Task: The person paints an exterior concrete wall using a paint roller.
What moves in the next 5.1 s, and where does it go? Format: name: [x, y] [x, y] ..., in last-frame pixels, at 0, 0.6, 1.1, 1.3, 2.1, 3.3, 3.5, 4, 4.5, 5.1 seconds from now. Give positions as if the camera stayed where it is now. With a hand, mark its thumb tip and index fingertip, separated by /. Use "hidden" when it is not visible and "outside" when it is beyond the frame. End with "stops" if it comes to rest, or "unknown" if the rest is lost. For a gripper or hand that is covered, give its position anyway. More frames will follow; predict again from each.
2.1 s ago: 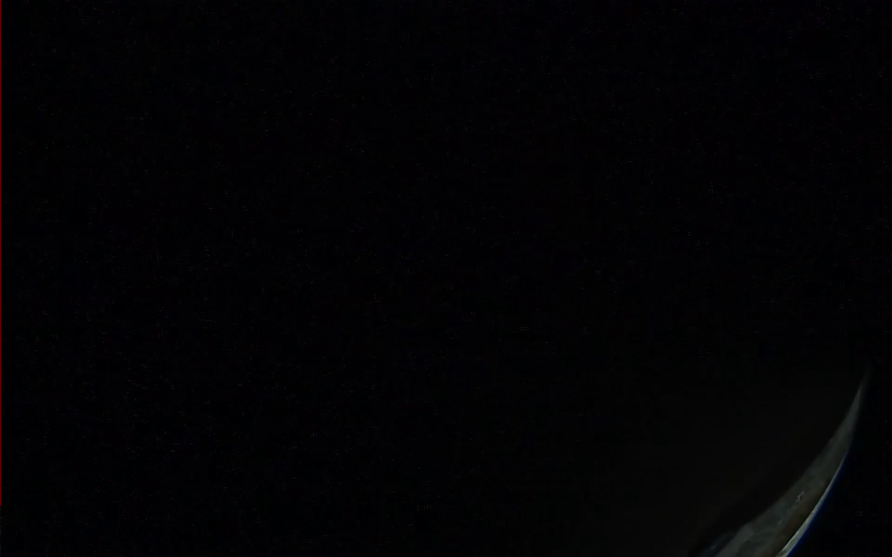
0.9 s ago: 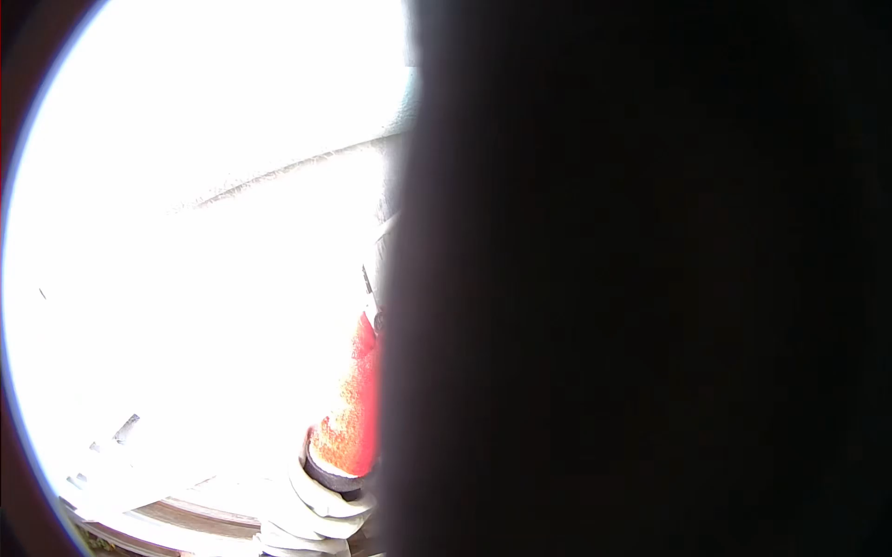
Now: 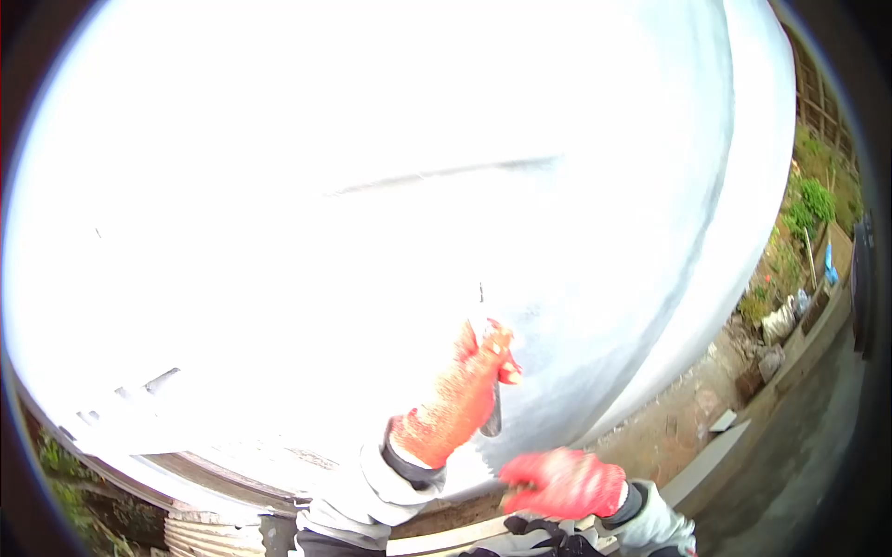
paint roller with blue sleeve: [443, 146] [421, 59] [436, 122] [462, 220] [478, 351] [479, 377] [480, 342] [482, 398] [473, 212] [466, 249]
left hand: [520, 350]/[527, 353] [484, 379]/[482, 345] [457, 482]/[473, 470] [433, 504]/[454, 497] [420, 539]/outside [444, 544]/outside [455, 544]/outside [462, 540]/outside [495, 528]/[497, 556] [508, 508]/[515, 538]
right hand: [533, 514]/[522, 491] [530, 370]/[505, 362] [512, 388]/[506, 387] [505, 421]/[501, 417] [500, 467]/[506, 458] [500, 477]/[512, 466] [504, 469]/[513, 459] [506, 489]/[520, 479] [503, 410]/[510, 404] [505, 428]/[510, 424]

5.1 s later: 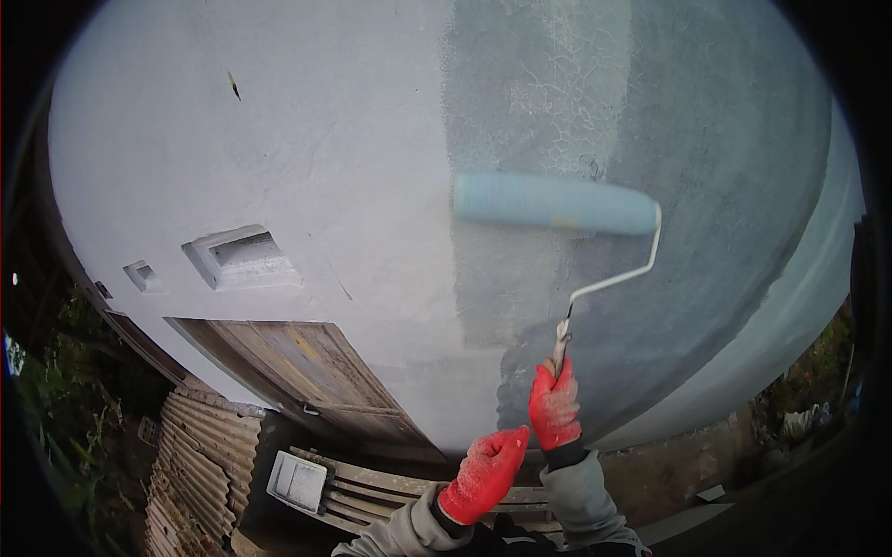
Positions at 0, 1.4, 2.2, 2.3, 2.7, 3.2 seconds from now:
paint roller with blue sleeve: [556, 202] [540, 209] [513, 278] [511, 328] [515, 343] [501, 383]
left hand: [520, 430]/[514, 464] [570, 349]/[567, 330] [511, 415]/[507, 402] [500, 423]/[495, 410] [460, 433]/[460, 424] [446, 442]/[448, 432]
right hand: [539, 369]/[544, 370] [550, 385]/[566, 352] [525, 414]/[535, 414] [516, 438]/[525, 439] [508, 448]/[511, 449] [494, 467]/[503, 467]

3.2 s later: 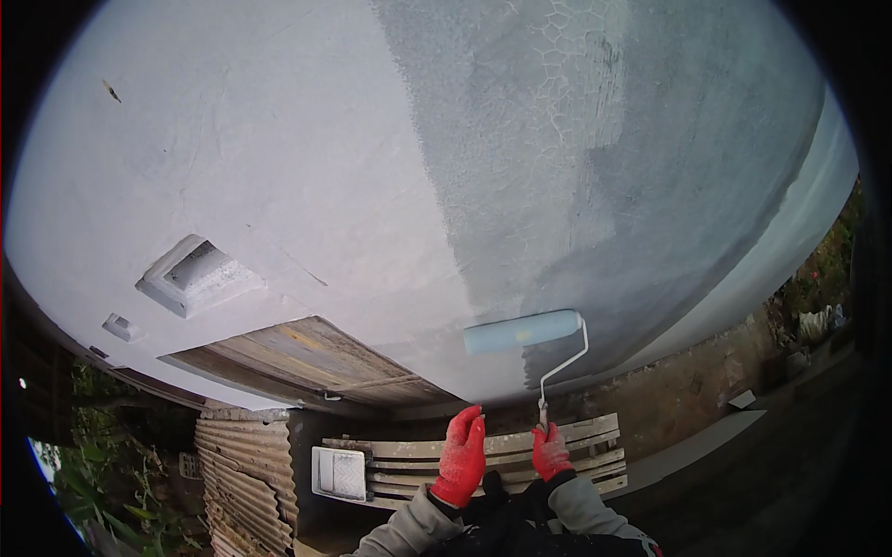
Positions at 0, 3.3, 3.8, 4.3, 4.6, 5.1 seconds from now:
left hand: [479, 422]/[478, 410] [489, 343]/[493, 317] [381, 184]/[378, 130] [223, 17]/outside [236, 20]/outside [251, 28]/outside

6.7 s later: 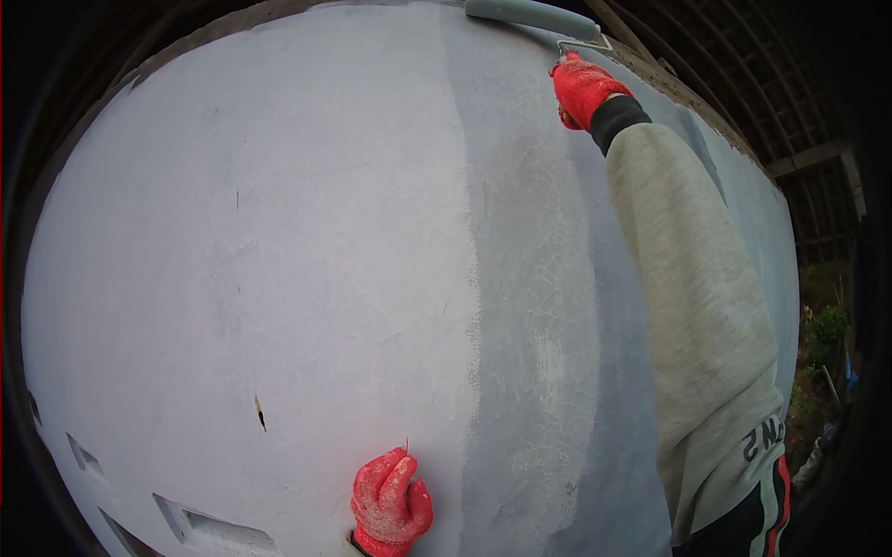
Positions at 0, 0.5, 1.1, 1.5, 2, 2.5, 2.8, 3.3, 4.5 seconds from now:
paint roller with blue sleeve: [534, 15] [540, 19] [601, 266] [620, 318] [595, 425] [595, 430] [615, 309] [601, 364] [606, 103]
left hand: [407, 487]/[410, 463] [418, 482]/[415, 457] [426, 536]/[432, 517] outside outside [635, 500]/[628, 513] [648, 418]/[643, 439] [637, 465]/[634, 487] outside
right hand: [536, 68]/[550, 84] [560, 53]/[561, 71] [647, 424]/[663, 380] [639, 490]/[643, 454] [599, 550]/[602, 545] [601, 541]/[615, 514] [617, 481]/[630, 451] [608, 519]/[616, 490] [629, 203]/[621, 184]

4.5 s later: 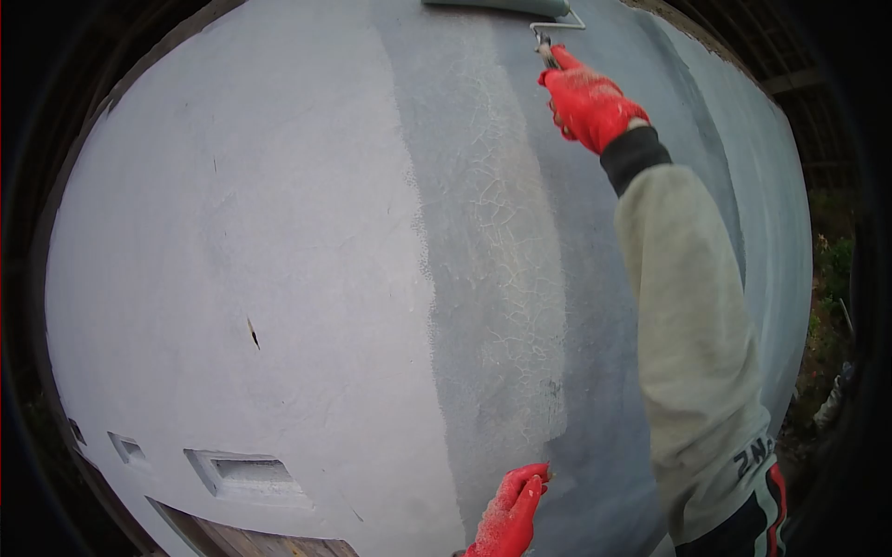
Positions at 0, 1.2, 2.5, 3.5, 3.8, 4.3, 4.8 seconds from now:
paint roller with blue sleeve: [502, 4] [556, 329] [524, 556] [524, 498] outside [519, 545] outside
left hand: [531, 477]/[542, 465] outside outside outside outside stops
right hand: [548, 87]/[542, 73] [564, 487]/[571, 467] outside outside outside outside outside

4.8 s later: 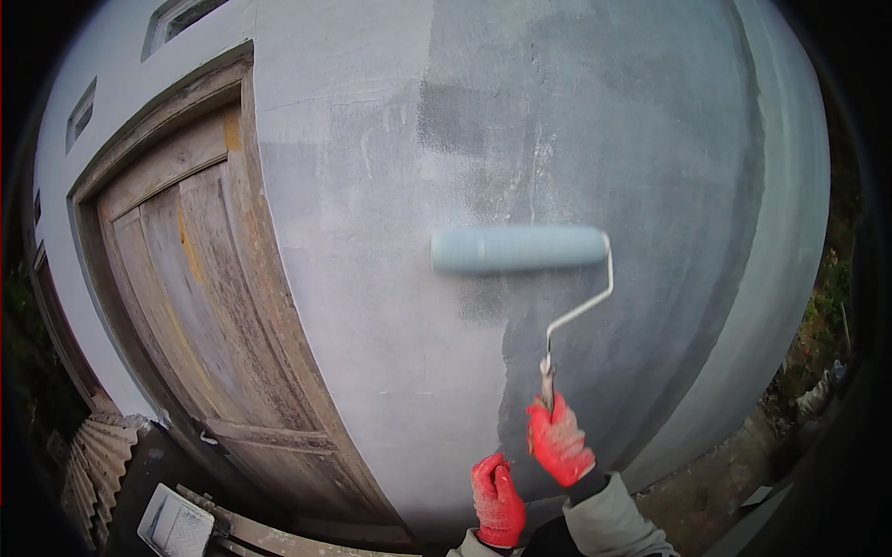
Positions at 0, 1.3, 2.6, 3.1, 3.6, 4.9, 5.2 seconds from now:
paint roller with blue sleeve: [520, 248] [539, 204] [528, 199] [549, 144] [541, 159] [536, 117] [512, 369]
left hand: [499, 471]/[500, 458] [539, 413]/[528, 400] [570, 407]/[568, 407] [577, 372]/[570, 382] [579, 382]/[573, 385] [577, 339]/[568, 345] [540, 487]/[541, 492]
right hand: [534, 404]/[535, 408] [532, 366]/[527, 377] [533, 332]/[533, 332] [544, 288]/[544, 291] [545, 302]/[546, 303] [542, 257]/[542, 263] [512, 445]/[514, 442]

